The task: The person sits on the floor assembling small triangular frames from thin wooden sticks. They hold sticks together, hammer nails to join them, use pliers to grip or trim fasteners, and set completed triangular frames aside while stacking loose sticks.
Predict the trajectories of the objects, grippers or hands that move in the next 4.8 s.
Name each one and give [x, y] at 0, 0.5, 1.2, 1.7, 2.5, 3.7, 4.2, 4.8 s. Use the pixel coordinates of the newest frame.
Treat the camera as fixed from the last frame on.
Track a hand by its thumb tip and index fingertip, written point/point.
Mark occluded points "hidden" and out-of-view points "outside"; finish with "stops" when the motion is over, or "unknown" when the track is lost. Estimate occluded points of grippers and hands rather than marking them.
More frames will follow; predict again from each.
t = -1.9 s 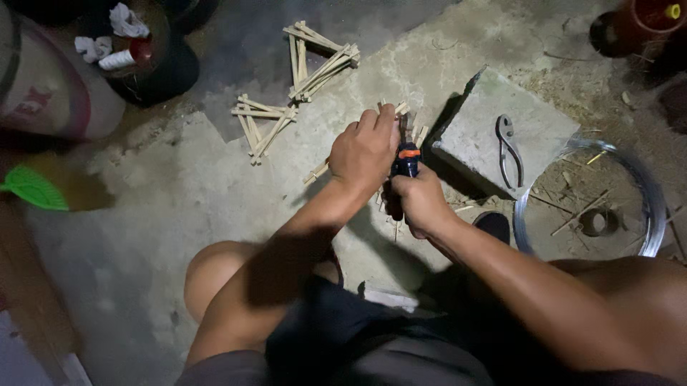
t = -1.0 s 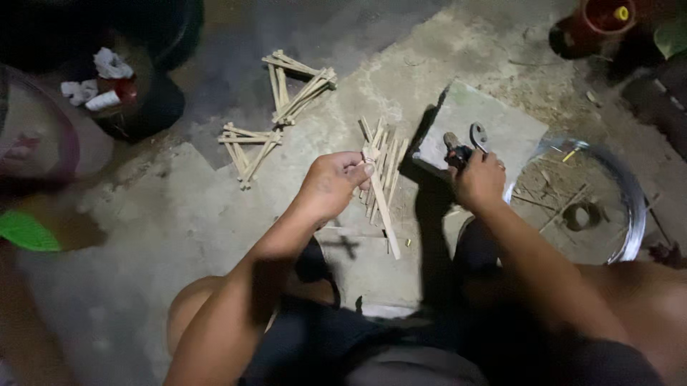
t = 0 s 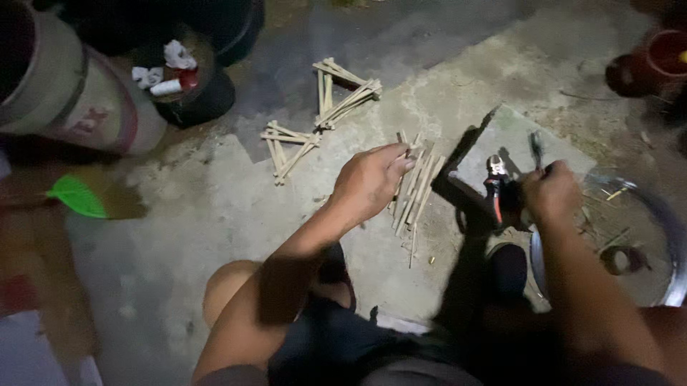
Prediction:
silver slip-joint pliers: [538, 161] [602, 129] [387, 238] [394, 211] [392, 215] [401, 190] [414, 221] [420, 209]
partly joined wooden stick frame: [405, 172] [407, 150] [359, 180] [358, 191] [363, 207] [325, 191] [377, 188] [380, 190]
left hand: [407, 163]/[407, 147] [401, 122]/[394, 104] [355, 161]/[359, 140] [362, 168]/[360, 158] [368, 177]/[372, 166] [367, 178]/[366, 175] [380, 170]/[384, 149] [379, 173]/[388, 152]
right hand: [533, 166]/[545, 165] [554, 107]/[569, 62] [410, 224]/[381, 207] [408, 222]/[392, 219] [410, 225]/[402, 229] [435, 200]/[425, 181] [425, 222]/[387, 214] [422, 217]/[388, 214]

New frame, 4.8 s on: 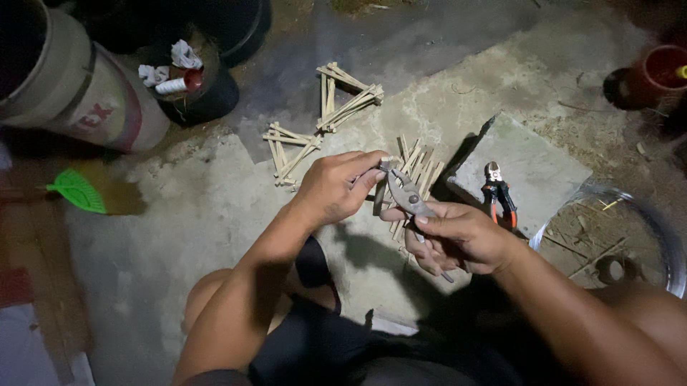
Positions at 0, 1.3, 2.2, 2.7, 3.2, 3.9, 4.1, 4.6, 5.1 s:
silver slip-joint pliers: [416, 208] [416, 216] [415, 204] [416, 199] [416, 214] [421, 206] [418, 201] [410, 191] [446, 175]
partly joined wooden stick frame: [379, 192] [385, 195] [374, 197] [373, 202] [384, 187] [384, 190] [382, 188] [341, 190] [384, 192]
left hand: [379, 175]/[388, 155] [382, 171]/[389, 156] [383, 172]/[388, 156] [382, 170]/[383, 161] [387, 171]/[390, 157] [385, 169]/[390, 151] [382, 165]/[388, 147] [372, 176]/[377, 169] [378, 161]/[379, 158]
right hand: [420, 219]/[387, 216] [423, 224]/[392, 223] [410, 219]/[411, 227] [422, 217]/[420, 209] [430, 219]/[392, 220] [423, 216]/[396, 219] [411, 214]/[403, 225] [430, 213]/[431, 207] [430, 197]/[428, 193]

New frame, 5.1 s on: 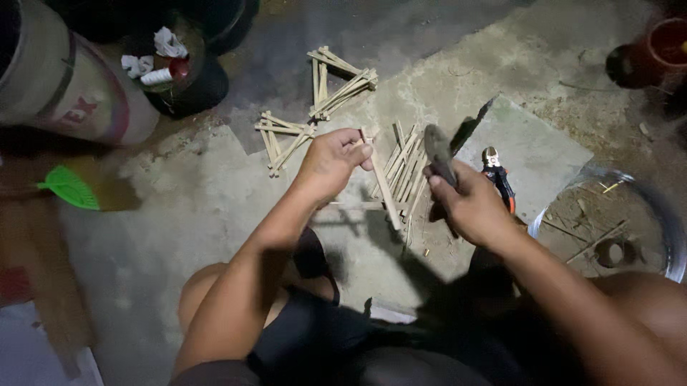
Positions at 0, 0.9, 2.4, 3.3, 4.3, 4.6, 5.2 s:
silver slip-joint pliers: [441, 163] [426, 185] [418, 194] [430, 180] [424, 174] [434, 166] [435, 175]
partly joined wooden stick frame: [378, 182] [375, 169] [373, 174] [385, 199] [391, 208] [392, 208] [386, 206]
left hand: [371, 150]/[372, 146] [359, 135]/[361, 137] [385, 157]/[390, 135] [382, 164]/[389, 158] [387, 174]/[397, 169] [389, 175]/[397, 173] [386, 177]/[393, 166]
right hand: [425, 186]/[424, 182] [405, 219]/[415, 200] [424, 200]/[390, 199] [425, 197]/[415, 185] [426, 192]/[430, 200] [428, 191]/[434, 193] [443, 199]/[441, 182]

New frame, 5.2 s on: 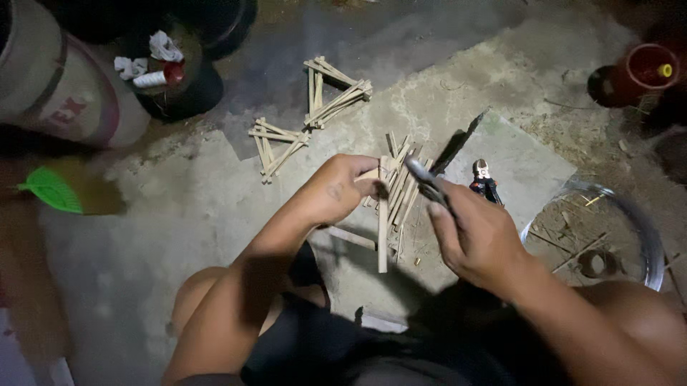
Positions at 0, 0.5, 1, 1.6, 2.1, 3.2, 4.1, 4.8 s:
silver slip-joint pliers: [430, 186] [456, 185] [408, 189] [504, 156] [516, 189] stops
partly joined wooden stick frame: [381, 214] [381, 215] [378, 218] [382, 178] [373, 165] [376, 166] [377, 171] [358, 179]
left hand: [381, 186]/[388, 176] [381, 186]/[391, 177] [380, 188]/[388, 179] [356, 139]/[367, 134] [326, 124]/[342, 131] [325, 121]/[354, 125] [399, 195]/[388, 182] [404, 181]/[413, 172]
right hand: [438, 209]/[436, 192] [443, 211]/[441, 195] [421, 210]/[417, 181] [492, 162]/[506, 164] [462, 149]/[442, 147] [450, 164]/[438, 156] [427, 174]/[427, 163] [420, 178]/[419, 166]

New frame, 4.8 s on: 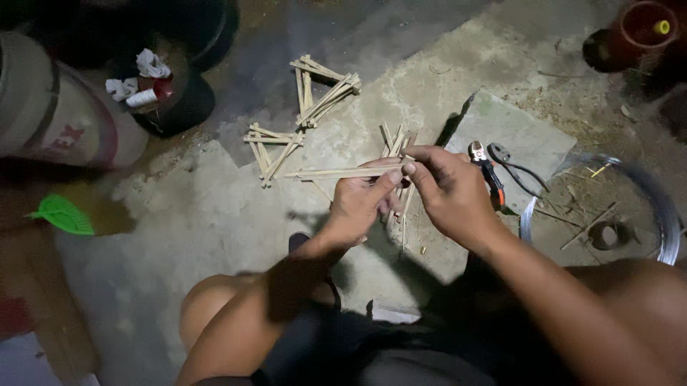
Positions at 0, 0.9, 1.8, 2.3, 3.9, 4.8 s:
partly joined wooden stick frame: [349, 175] [344, 172] [346, 169] [347, 167] [316, 150] [320, 157]
left hand: [395, 173]/[404, 162] [392, 170]/[407, 176] [394, 171]/[406, 177] [395, 172]/[406, 183] [367, 155]/[373, 170] [363, 169]/[367, 186]
right hand: [410, 168]/[408, 156] [423, 160]/[408, 158] [421, 167]/[412, 164] [424, 168]/[414, 161] unknown

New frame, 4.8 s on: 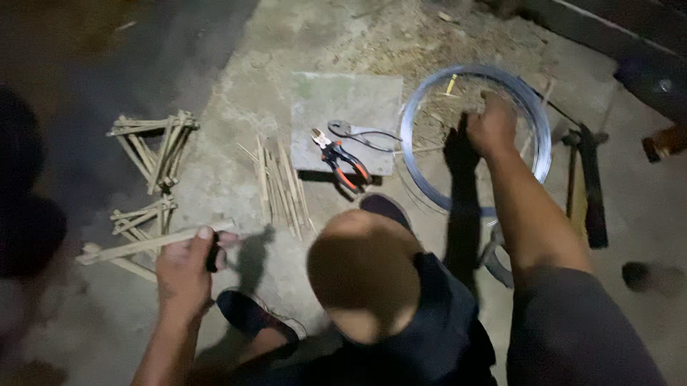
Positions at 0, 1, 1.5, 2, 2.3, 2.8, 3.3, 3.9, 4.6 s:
partly joined wooden stick frame: [150, 247] [131, 252] [99, 282] [129, 243] [154, 235] [195, 252] [140, 249] [129, 252] [131, 249]
short piece of thin wire: hidden hidden [201, 236] [229, 203] [229, 212] [242, 245] [216, 196] [208, 227] [209, 220]
left hand: [207, 228]/[230, 236] [174, 216]/[208, 213] [131, 235]/[169, 225] [173, 225]/[192, 202] [194, 250]/[220, 242] [231, 269]/[255, 265] [206, 232]/[229, 234] [185, 219]/[214, 226] [192, 219]/[216, 231]
right hand: [468, 107]/[482, 85] outside [207, 239]/[200, 232] [229, 209]/[228, 209] [239, 218]/[232, 218] [246, 238]/[250, 242] [216, 178]/[224, 175] [219, 226]/[225, 230] [219, 220]/[229, 222]

